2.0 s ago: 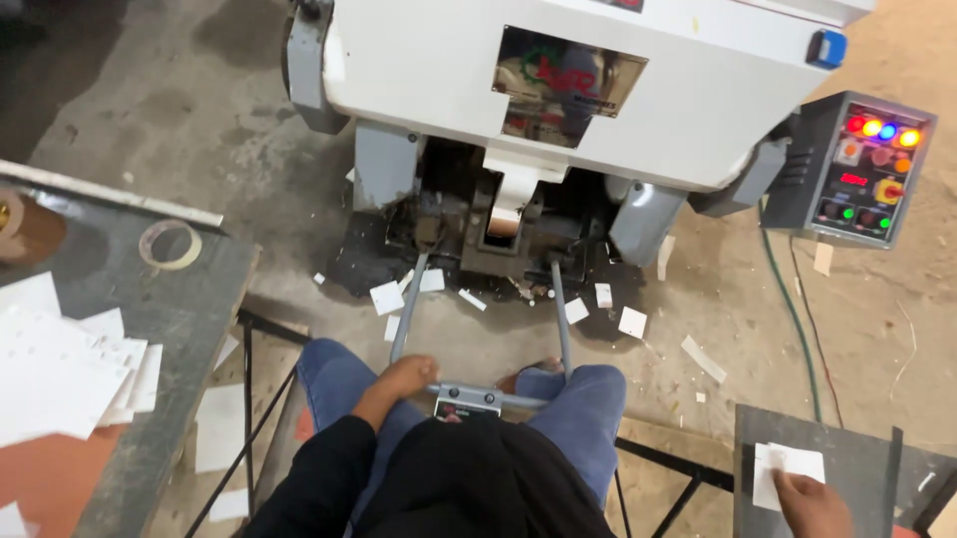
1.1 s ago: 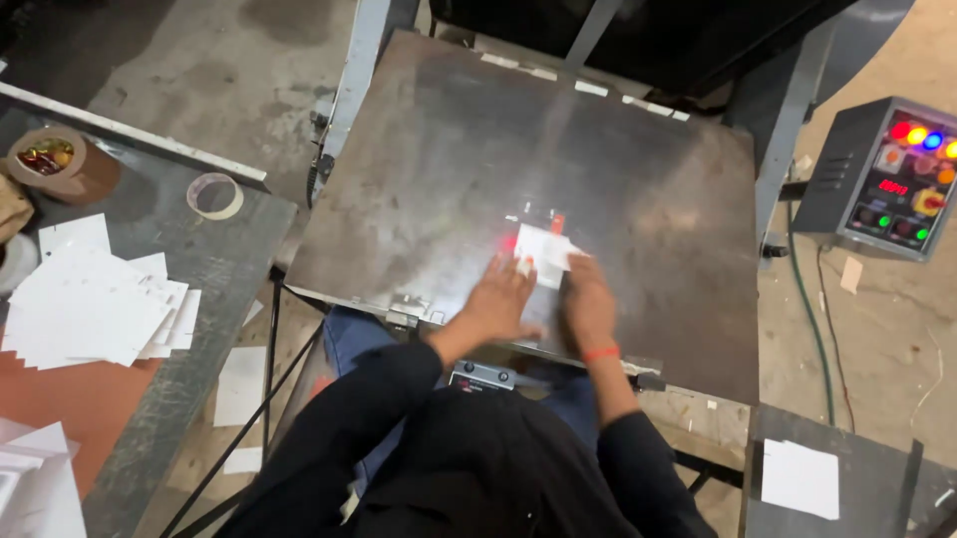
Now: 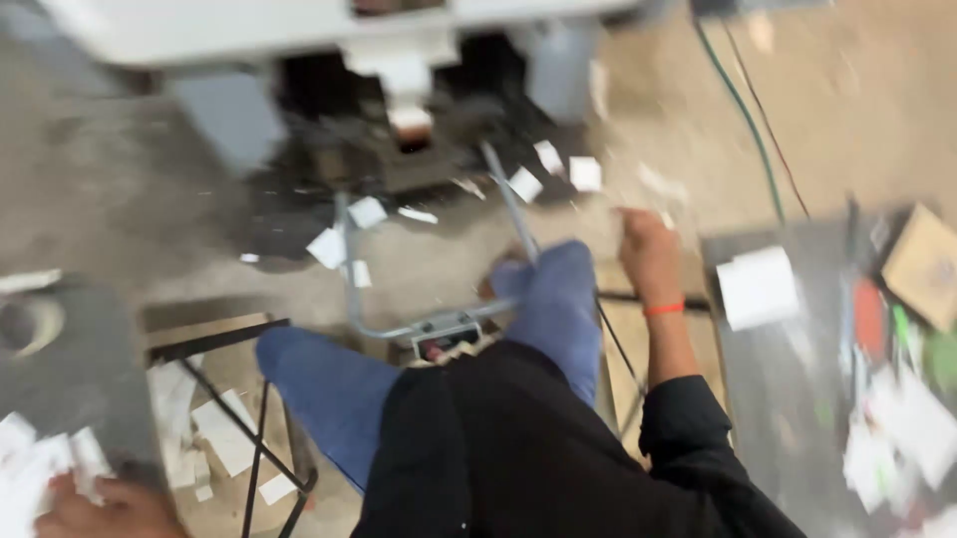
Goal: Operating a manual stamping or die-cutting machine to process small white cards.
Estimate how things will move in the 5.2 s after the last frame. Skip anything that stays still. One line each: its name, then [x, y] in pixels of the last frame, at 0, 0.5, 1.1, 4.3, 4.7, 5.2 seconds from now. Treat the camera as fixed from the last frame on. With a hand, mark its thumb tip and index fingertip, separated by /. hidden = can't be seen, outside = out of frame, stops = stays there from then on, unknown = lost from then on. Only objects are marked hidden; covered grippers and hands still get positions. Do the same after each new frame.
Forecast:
small white card: hidden [737, 277] [791, 281] [424, 309] outside hidden
small white card: hidden hidden hidden [738, 313] [425, 202] [385, 176]
left hand: [114, 490]/[94, 481] [400, 338]/[396, 325] [431, 325]/[435, 310] [420, 358]/[423, 321] [52, 528]/[24, 514] [364, 387]/[365, 373]
right hand: [624, 225]/[616, 216] [715, 297]/[733, 293] [769, 296]/[768, 302] [721, 329]/[714, 302] [453, 224]/[436, 202] [416, 198]/[392, 180]

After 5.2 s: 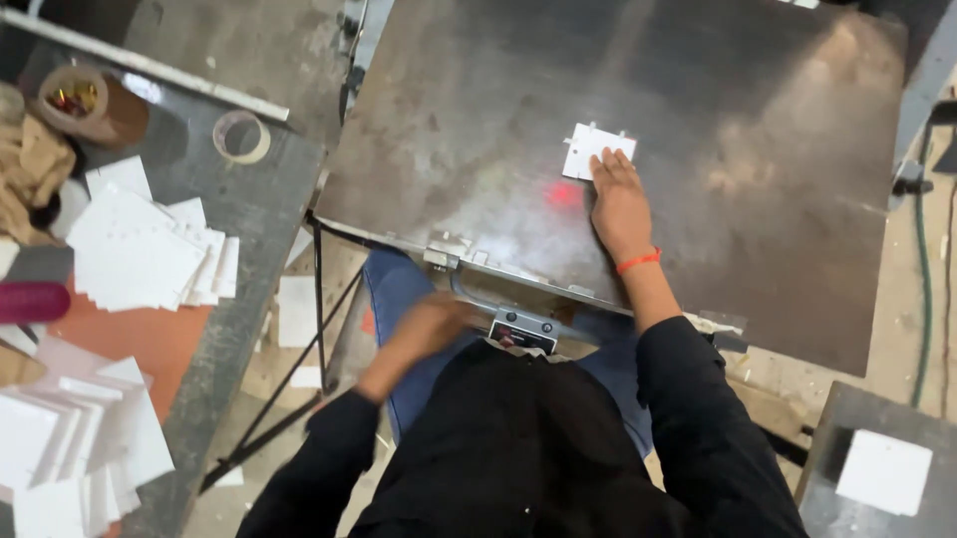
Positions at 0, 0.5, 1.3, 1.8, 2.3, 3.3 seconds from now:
small white card: [598, 154] [583, 151] [587, 205] [647, 55] stops
left hand: [459, 322]/[466, 311] [532, 348]/[552, 319] [531, 320]/[521, 317] [530, 341]/[524, 338] [520, 357]/[508, 349] [556, 374]/[566, 364]
right hand: [605, 187]/[594, 159] [589, 186]/[591, 159] [584, 170]/[601, 171] [595, 303]/[600, 293] [823, 505]/[836, 537] [941, 529]/[949, 507]

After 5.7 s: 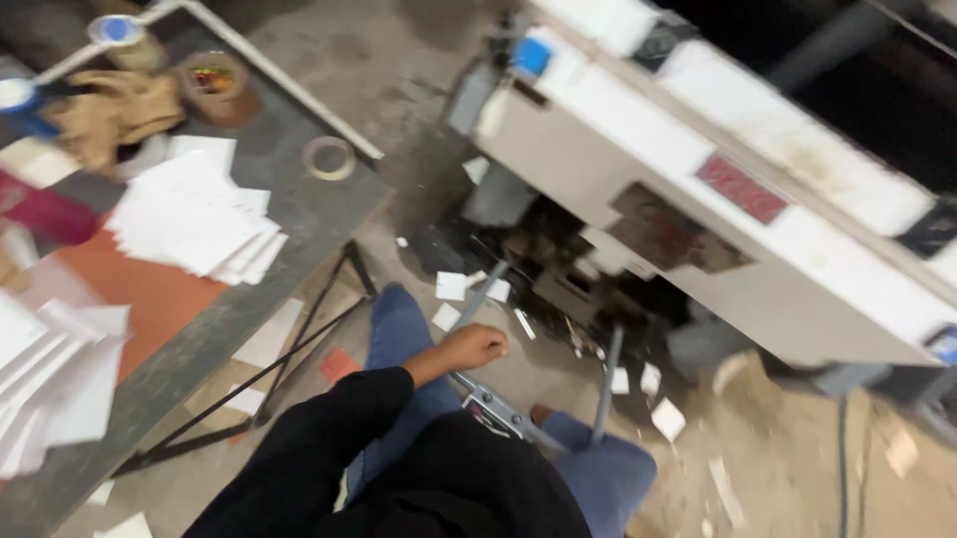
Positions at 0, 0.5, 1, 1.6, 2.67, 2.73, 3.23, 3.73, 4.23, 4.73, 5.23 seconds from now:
small white card: hidden [614, 264] [262, 217] hidden hidden hidden hidden hidden hidden hidden hidden
small white card: hidden [641, 290] [635, 217] hidden hidden [730, 166] [565, 321] [206, 217] hidden hidden hidden
small white card: hidden hidden hidden hidden outside outside [613, 262] [679, 148] [703, 142] [728, 136] [755, 130]
small white card: hidden hidden hidden hidden hidden hidden hidden hidden hidden outside [769, 483]
left hand: [506, 351]/[503, 352] [606, 338]/[612, 283] [263, 248]/[268, 233] [380, 267]/[383, 261] [588, 323]/[573, 320] [629, 307]/[613, 304] [531, 360]/[550, 326] [217, 262]/[206, 241] [417, 270]/[418, 255] [490, 355]/[486, 349] [571, 336]/[577, 329]

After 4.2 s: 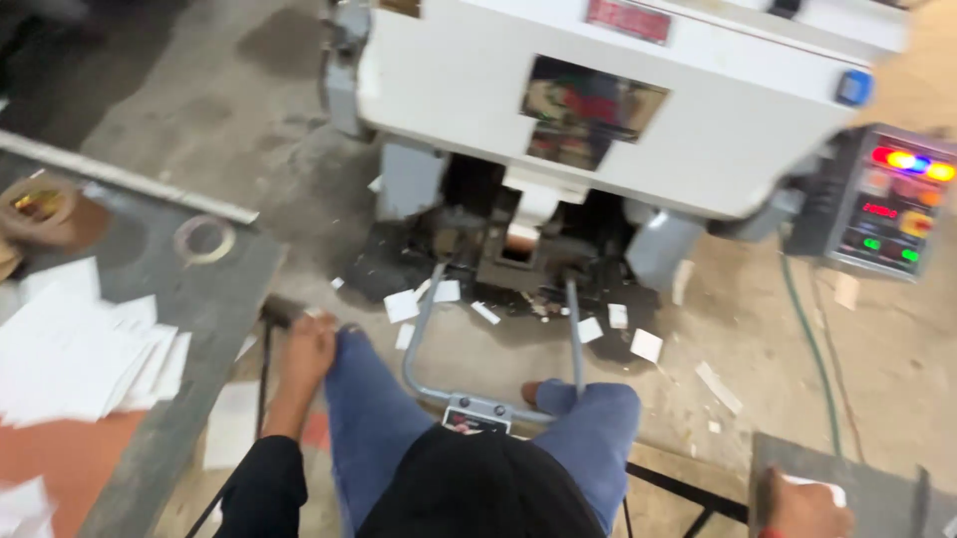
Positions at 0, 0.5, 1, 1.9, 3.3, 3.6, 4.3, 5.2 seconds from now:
small white card: [538, 123] [556, 110] [574, 97] [136, 342] hidden hidden hidden hidden
small white card: hidden [808, 493] [722, 391] [537, 174] hidden [582, 133] [380, 324] hidden
left hand: [333, 335]/[329, 320] [442, 381]/[437, 377] [495, 341]/[500, 332] [150, 383]/[147, 364] [461, 379]/[461, 370] [535, 310]/[516, 313] [368, 345]/[378, 326] [380, 362]/[375, 353]
right hand: [774, 464]/[798, 493] [797, 477]/[802, 495] unknown

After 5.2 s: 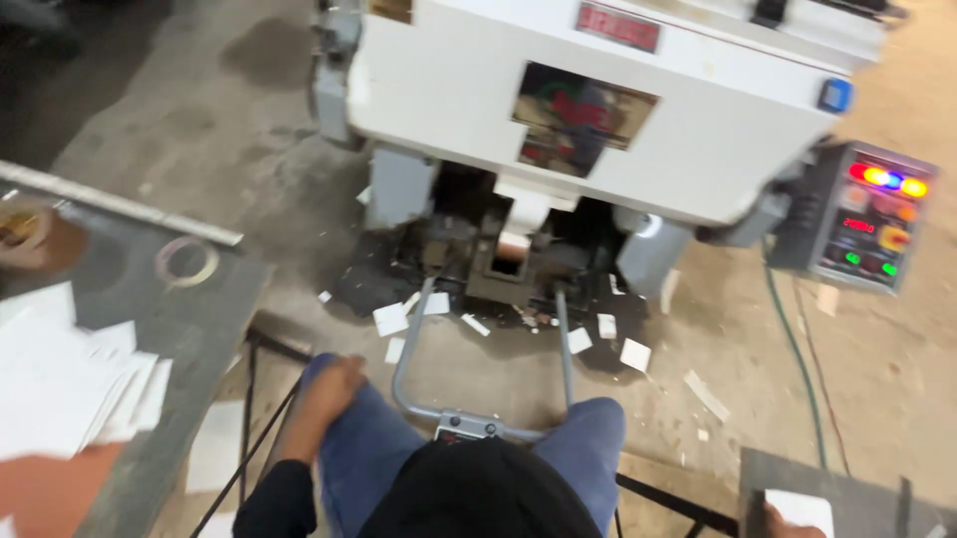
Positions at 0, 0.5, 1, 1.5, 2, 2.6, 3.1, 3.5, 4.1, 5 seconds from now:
small white card: hidden hidden [565, 172] [481, 342] [91, 350] hidden hidden hidden hidden hidden
small white card: hidden outside [669, 401] [522, 257] [559, 136] [567, 135] [574, 134] [580, 134] [452, 321] hidden
small white card: hidden hidden hidden hidden hidden [803, 513] [795, 516] [691, 404] [530, 231] hidden
left hand: [359, 379]/[356, 369] [451, 381]/[449, 377] [514, 307]/[507, 307] [469, 391]/[484, 350] [121, 389]/[103, 370] [378, 361]/[377, 351] [443, 373]/[446, 365] [502, 284]/[506, 281] [432, 346]/[446, 327] [290, 333]/[288, 322]
right hand: [760, 499]/[776, 500] outside/[790, 533] unknown

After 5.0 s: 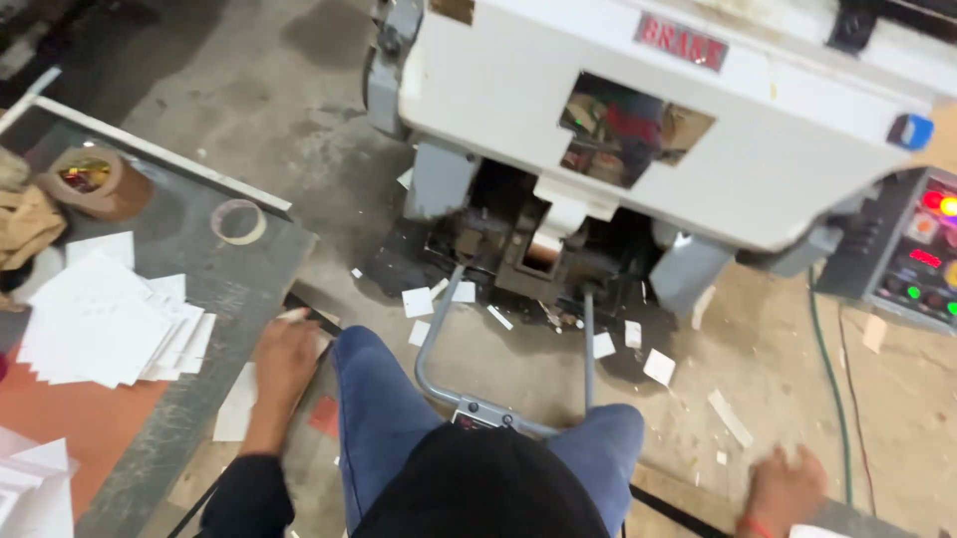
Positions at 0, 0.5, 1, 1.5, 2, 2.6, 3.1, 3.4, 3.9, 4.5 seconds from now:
small white card: hidden hidden [607, 135] [551, 309] [366, 209] hidden hidden hidden hidden hidden
small white card: hidden outside [700, 417] [574, 275] [570, 160] hidden hidden hidden [581, 248] [175, 322]
small white card: hidden hidden [843, 525] [843, 525] [843, 525] [843, 525] outside [812, 522] [650, 269] [610, 181]
left hand: [312, 339]/[311, 328] [457, 389]/[455, 380] [496, 318]/[497, 315] [548, 366]/[543, 311] [346, 217]/[348, 216] [141, 394]/[143, 402] [416, 356]/[410, 349] [516, 372]/[521, 360] [588, 315]/[585, 263] [191, 356]/[189, 333]
right hand: [772, 445]/[785, 452] [814, 533]/outside unknown

